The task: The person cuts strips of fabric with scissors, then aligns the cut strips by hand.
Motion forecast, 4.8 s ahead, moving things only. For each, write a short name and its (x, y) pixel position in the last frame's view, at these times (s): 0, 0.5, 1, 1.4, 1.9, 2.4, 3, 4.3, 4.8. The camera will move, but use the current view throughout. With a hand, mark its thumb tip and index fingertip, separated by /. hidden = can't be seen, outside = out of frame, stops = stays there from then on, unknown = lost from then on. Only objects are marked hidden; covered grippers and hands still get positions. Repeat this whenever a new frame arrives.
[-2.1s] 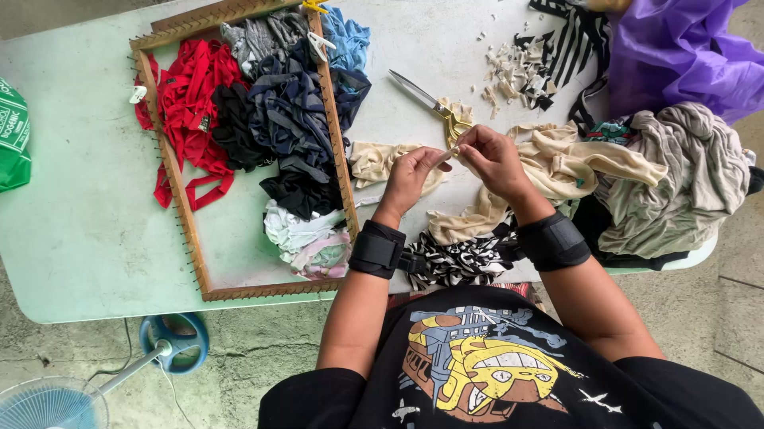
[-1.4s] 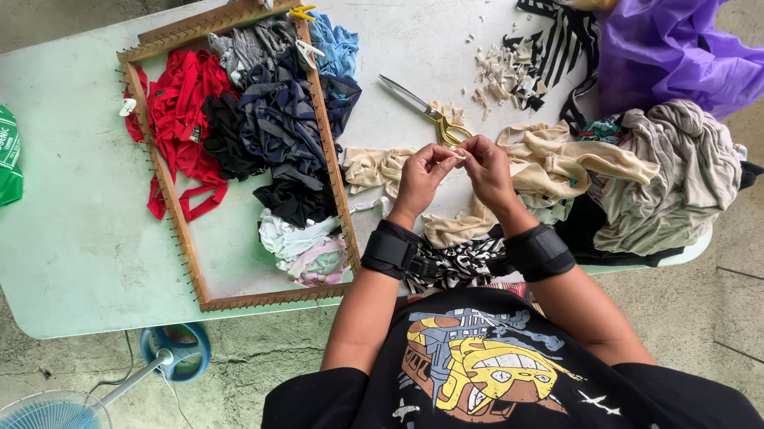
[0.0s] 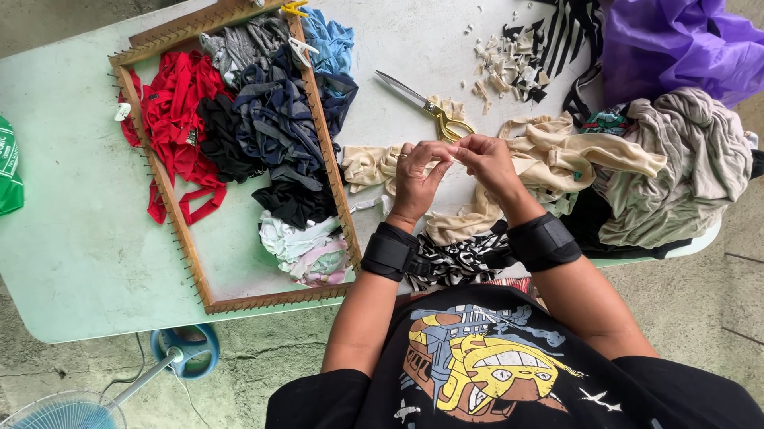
left hand: (453, 161)/(447, 159) (437, 150)/(434, 149) (428, 147)/(427, 146) (447, 154)/(447, 149) (451, 167)/(454, 150) (448, 164)/(443, 162) (445, 158)/(444, 156) (438, 149)/(437, 153) (448, 155)/(445, 155)
right hand: (453, 149)/(452, 152) (443, 168)/(448, 149) (445, 174)/(448, 167) (459, 151)/(461, 149) (451, 163)/(455, 158) (451, 165)/(451, 159) (453, 162)/(451, 153) (454, 165)/(458, 158) (459, 156)/(455, 155)

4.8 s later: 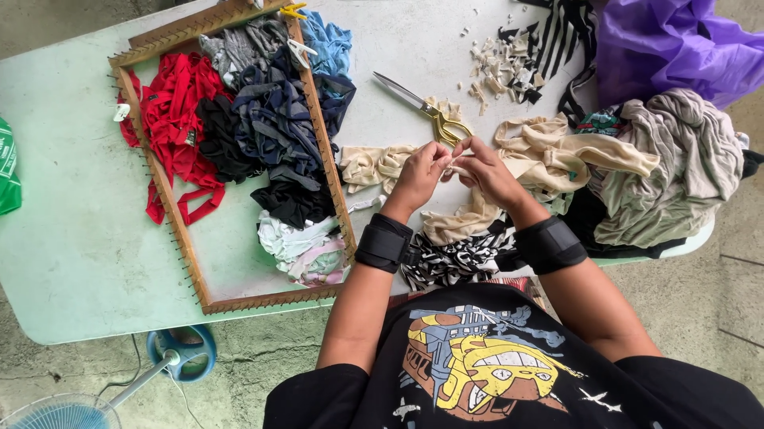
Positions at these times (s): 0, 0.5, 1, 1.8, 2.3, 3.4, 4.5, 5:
gold-handled scissors: (427, 110) (427, 110) (427, 110) (427, 110) (437, 120) (476, 163) (457, 120) (456, 156)
long beige fabric strip: (463, 164) (462, 180) (463, 182) (459, 183) (455, 190) (487, 164) (456, 185) (454, 171)
left hand: (449, 156)/(445, 156) (442, 172)/(433, 175) (449, 181)/(458, 173) (430, 195)/(430, 193) (416, 190)/(415, 187) (451, 145)/(450, 142) (444, 173)/(448, 153) (432, 157)/(433, 155)
right hand: (460, 157)/(455, 156) (452, 179)/(453, 189) (453, 179)/(452, 184) (459, 160)/(458, 151) (461, 155)/(457, 122) (483, 205)/(481, 176) (449, 166)/(461, 129) (460, 190)/(465, 160)

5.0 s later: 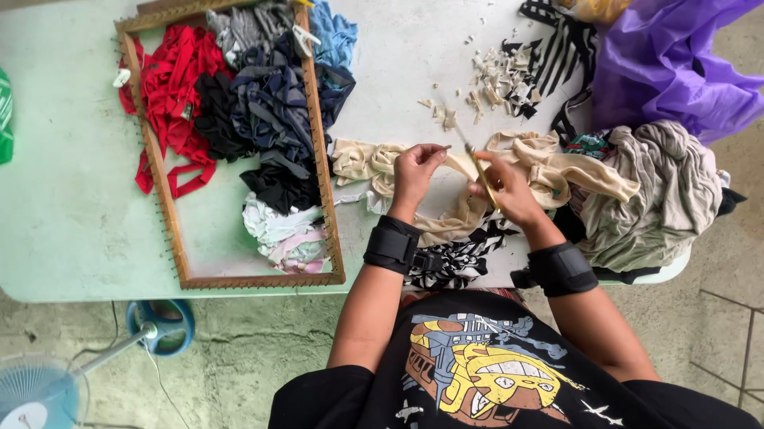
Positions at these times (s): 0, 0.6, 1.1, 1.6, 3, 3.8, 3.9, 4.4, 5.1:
gold-handled scissors: (470, 153) (476, 171) (477, 153) (453, 124) (443, 115) stops
long beige fabric strip: (463, 169) (499, 166) (479, 178) (464, 209) (480, 175) (484, 177) (484, 186) (472, 187) (507, 176)
left hand: (443, 152)/(445, 151) (455, 154)/(455, 153) (451, 191)/(449, 190) (441, 220)/(435, 211) (475, 168)/(478, 164) (475, 185)/(470, 183) (477, 182)/(476, 179) (416, 184)/(402, 191) (411, 167)/(405, 168)
right hand: (468, 189)/(476, 159) (478, 211)/(481, 183) (477, 193)/(488, 162) (463, 163)/(456, 131) (468, 186)/(456, 137) (477, 180)/(467, 150) (455, 183)/(447, 157) (528, 189)/(527, 184) (495, 188)/(494, 181)

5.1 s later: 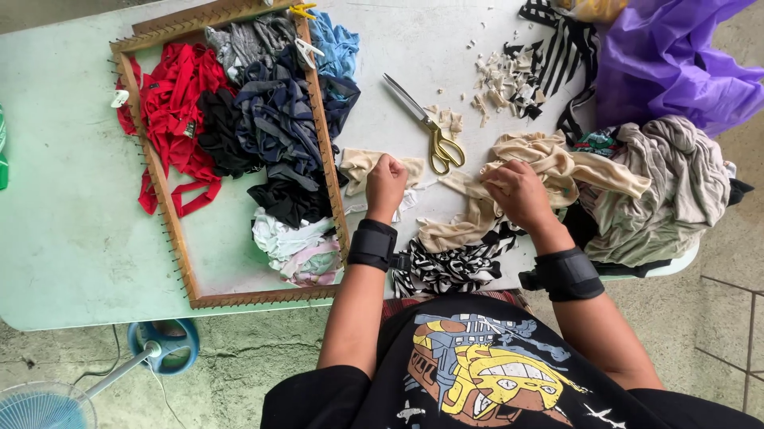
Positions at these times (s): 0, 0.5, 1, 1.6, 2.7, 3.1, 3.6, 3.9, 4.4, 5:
gold-handled scissors: (430, 124) (430, 124) (430, 124) (430, 124) (430, 124) (435, 113) (447, 139) (468, 174) (471, 189) (471, 189)
long beige fabric strip: (492, 176) (521, 165) stops
short beige fabric strip: (368, 164) (364, 166) (408, 172) (437, 160) (408, 176) (398, 178) (398, 173) (395, 179) stops
left hand: (402, 169)/(396, 171) (409, 171)/(402, 174) (430, 185)/(433, 163) (388, 173)/(375, 168) (429, 168)/(425, 163) (410, 161)/(403, 151) (397, 150)/(396, 145) (399, 144)/(386, 131) (388, 141)/(383, 130) (401, 147)/(392, 133)
right hand: (485, 187)/(484, 180) (437, 187)/(435, 175) (453, 164)/(449, 163) (502, 142)/(500, 138) (453, 142)/(449, 140) (449, 153)/(452, 137) (468, 173)/(466, 141) (495, 207)/(478, 181) (505, 219)/(481, 191) (506, 218)/(481, 192)

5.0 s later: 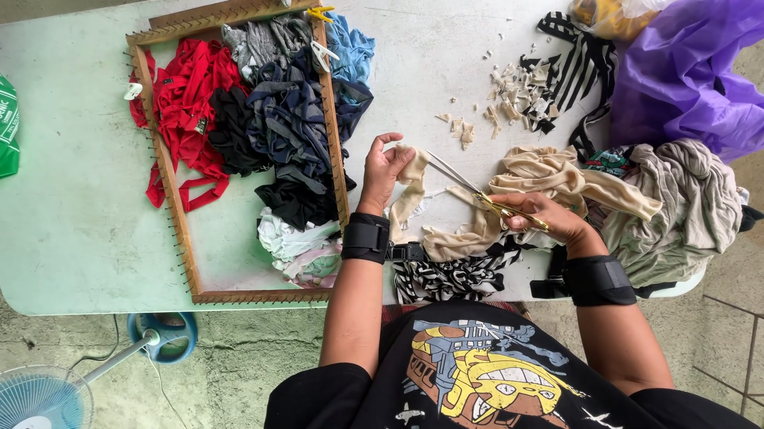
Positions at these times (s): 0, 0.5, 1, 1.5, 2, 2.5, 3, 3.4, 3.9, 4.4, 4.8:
gold-handled scissors: (480, 195) (475, 195) (470, 194) (474, 151) (465, 138) (460, 135) (475, 132) (469, 170) (462, 179) (465, 179) (467, 175)
short beige fabric strip: (412, 186) (425, 186) (425, 184) (439, 175) (447, 183) (448, 181) (450, 179) (431, 174) (433, 176) (430, 174) (441, 173)
left hand: (410, 150)/(401, 137) (434, 167)/(430, 156) (436, 168)/(436, 164) (448, 170)/(446, 170) (451, 172)/(447, 168) (449, 175)/(449, 174) (448, 171)/(448, 173) (422, 147)/(425, 147) (431, 150)/(431, 153) (429, 147)/(431, 147) (443, 150)/(445, 150)
right hand: (511, 225)/(487, 200) (509, 217)/(480, 200) (495, 215)/(476, 202) (484, 187)/(475, 162) (460, 180)/(465, 140) (457, 183)/(463, 144) (464, 172)/(478, 138) (476, 206)/(469, 172) (469, 220)/(469, 182) (471, 216)/(473, 184) (470, 211)/(471, 182)

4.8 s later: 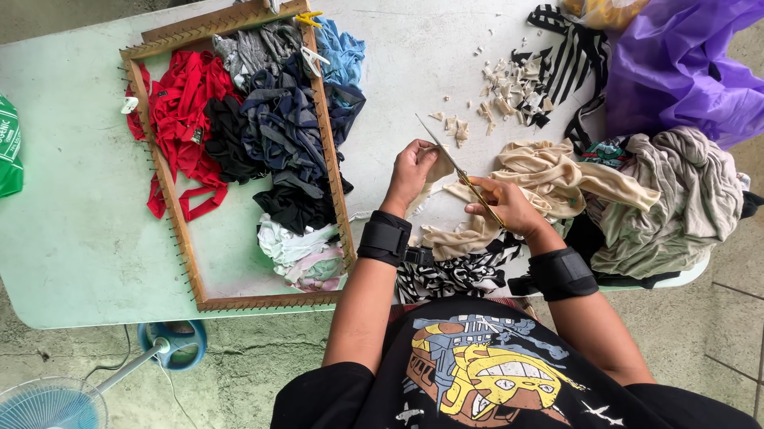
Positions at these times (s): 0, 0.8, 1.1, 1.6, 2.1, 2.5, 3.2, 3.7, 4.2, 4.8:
gold-handled scissors: (461, 175) (468, 125) (467, 125) (472, 123) (473, 121) (457, 175) (458, 175) (460, 174) (442, 157) (425, 135)
short beige fabric strip: (434, 174) (447, 176) (448, 166) (445, 175) (440, 173) (418, 173) (422, 175) (437, 173) (407, 204) (415, 207)
left hand: (435, 151)/(438, 151) (456, 169)/(440, 162) (455, 180)/(449, 162) (442, 169)/(442, 167) (439, 165)/(438, 164) (417, 146)/(417, 145) (420, 150)/(421, 149) (437, 155)/(438, 156) (400, 168)/(400, 170) (412, 177)/(405, 179)
right hand: (465, 212)/(465, 182) (457, 168)/(463, 129) (447, 170)/(458, 134) (452, 167)/(465, 131) (451, 166)/(470, 127) (466, 217)/(463, 174) (463, 216)/(467, 180) (462, 212)/(469, 181) (443, 195)/(453, 157) (436, 173)/(428, 138)

